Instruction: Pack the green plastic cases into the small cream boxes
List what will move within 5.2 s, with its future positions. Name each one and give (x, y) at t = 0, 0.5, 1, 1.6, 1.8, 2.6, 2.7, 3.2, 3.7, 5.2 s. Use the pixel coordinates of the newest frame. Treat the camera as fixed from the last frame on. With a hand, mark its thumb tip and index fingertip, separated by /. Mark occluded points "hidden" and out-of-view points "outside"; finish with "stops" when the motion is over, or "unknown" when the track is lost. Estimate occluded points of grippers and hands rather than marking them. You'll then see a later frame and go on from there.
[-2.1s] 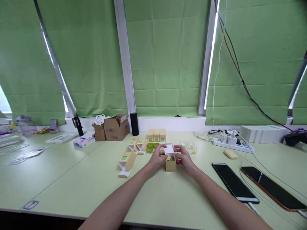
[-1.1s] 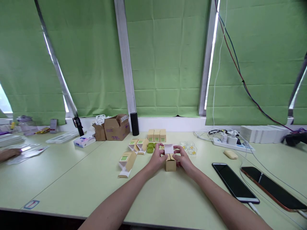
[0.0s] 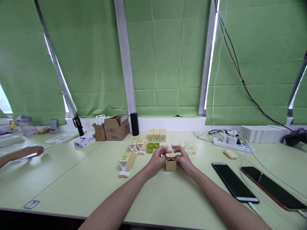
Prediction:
left hand: (171, 156)/(167, 154) (171, 156)/(167, 154) (166, 154)/(166, 153) (171, 154)/(170, 153) (171, 155)/(169, 153) (171, 158)/(171, 153) (171, 158)/(171, 152) (167, 151)/(168, 150) (163, 149)/(165, 150) (171, 156)/(170, 150)
right hand: (173, 156)/(174, 149) (175, 152)/(174, 148) (171, 156)/(173, 156) (171, 157)/(174, 159) (172, 153)/(174, 156) (173, 158)/(172, 151) (173, 159)/(172, 151) (177, 157)/(175, 148) (176, 161)/(173, 147) (179, 163)/(177, 161)

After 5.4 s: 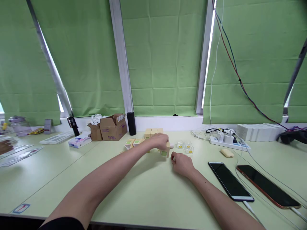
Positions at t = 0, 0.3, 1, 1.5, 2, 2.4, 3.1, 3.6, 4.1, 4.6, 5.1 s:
small cream cardboard box: (165, 151) (169, 132) (167, 133) stops
left hand: (166, 148)/(166, 145) (168, 135)/(171, 130) (168, 140)/(170, 133) (172, 145)/(171, 139) (174, 142)/(172, 136) (175, 140)/(172, 136) (173, 131)/(171, 128) (149, 134)/(151, 132) (145, 154)/(147, 152) (140, 152)/(144, 153) (145, 152)/(146, 154)

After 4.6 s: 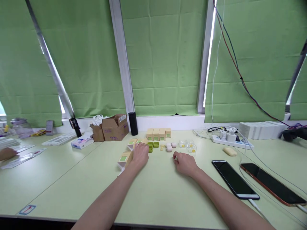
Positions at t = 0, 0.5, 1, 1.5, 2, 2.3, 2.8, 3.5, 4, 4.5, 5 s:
green plastic case: (150, 149) (150, 150) (158, 151) (168, 153) (168, 151) (169, 150) (167, 150) (167, 150) (168, 151) (163, 150) (157, 146)
right hand: (178, 162)/(175, 160) (178, 162)/(176, 160) (176, 161)/(174, 158) (172, 158)/(169, 149) (171, 156)/(171, 144) (171, 154)/(171, 144) (170, 157)/(168, 144) (169, 155)/(168, 147) (170, 154)/(169, 149) (169, 154)/(167, 151) (166, 160)/(162, 155)

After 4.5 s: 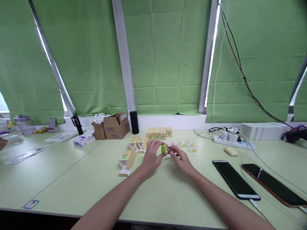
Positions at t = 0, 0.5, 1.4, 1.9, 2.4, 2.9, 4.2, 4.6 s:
green plastic case: (164, 149) (158, 145) (161, 146) (165, 149) (166, 150) (167, 151) (169, 154) (169, 155)
small gold metal pin: hidden hidden (167, 160) (172, 149) (174, 146) (172, 150) hidden hidden
left hand: (163, 153)/(165, 145) (158, 149)/(157, 141) (161, 151)/(160, 142) (165, 155)/(165, 145) (166, 155)/(165, 145) (167, 156)/(167, 146) (170, 159)/(171, 148) (170, 160)/(171, 149)
right hand: (170, 153)/(168, 150) (167, 159)/(162, 154) (171, 159)/(167, 162) (174, 148)/(172, 148) (177, 146)/(176, 146) (174, 151)/(173, 150) (174, 153)/(172, 156) (173, 154)/(171, 157)

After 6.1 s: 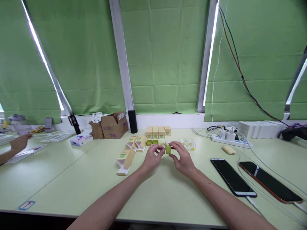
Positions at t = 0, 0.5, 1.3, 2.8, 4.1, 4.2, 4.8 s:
left hand: (165, 149)/(165, 151) (165, 149)/(165, 153) (165, 150)/(164, 153) (165, 155)/(167, 146) (165, 154)/(167, 145) (165, 154)/(167, 145) (164, 155)/(165, 143)
right hand: (172, 154)/(168, 144) (171, 155)/(168, 147) (171, 155)/(168, 147) (171, 155)/(166, 152) (171, 154)/(164, 152) (171, 154)/(164, 153) (173, 148)/(173, 149)

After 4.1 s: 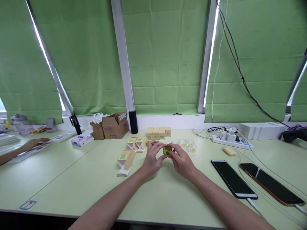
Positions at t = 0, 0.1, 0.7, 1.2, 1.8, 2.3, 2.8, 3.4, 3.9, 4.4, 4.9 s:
green plastic case: (167, 151) (167, 151) (171, 147) (169, 154) (161, 145) (160, 146) (158, 144) (160, 146) (161, 146) (162, 147) (163, 148)
left hand: (166, 155)/(167, 146) (166, 155)/(167, 146) (165, 156)/(166, 144) (166, 157)/(172, 149) (162, 146)/(160, 142) (162, 150)/(159, 142) (160, 148)/(156, 140) (162, 151)/(160, 141) (162, 151)/(161, 142) (162, 152)/(162, 143) (162, 154)/(164, 144)
right hand: (171, 155)/(164, 153) (171, 155)/(164, 153) (174, 149)/(173, 150) (173, 148)/(172, 153) (176, 152)/(174, 150) (172, 150)/(170, 148) (171, 142)/(171, 142) (173, 146)/(172, 145) (170, 150)/(171, 145) (171, 149)/(171, 144) (169, 149)/(168, 147)

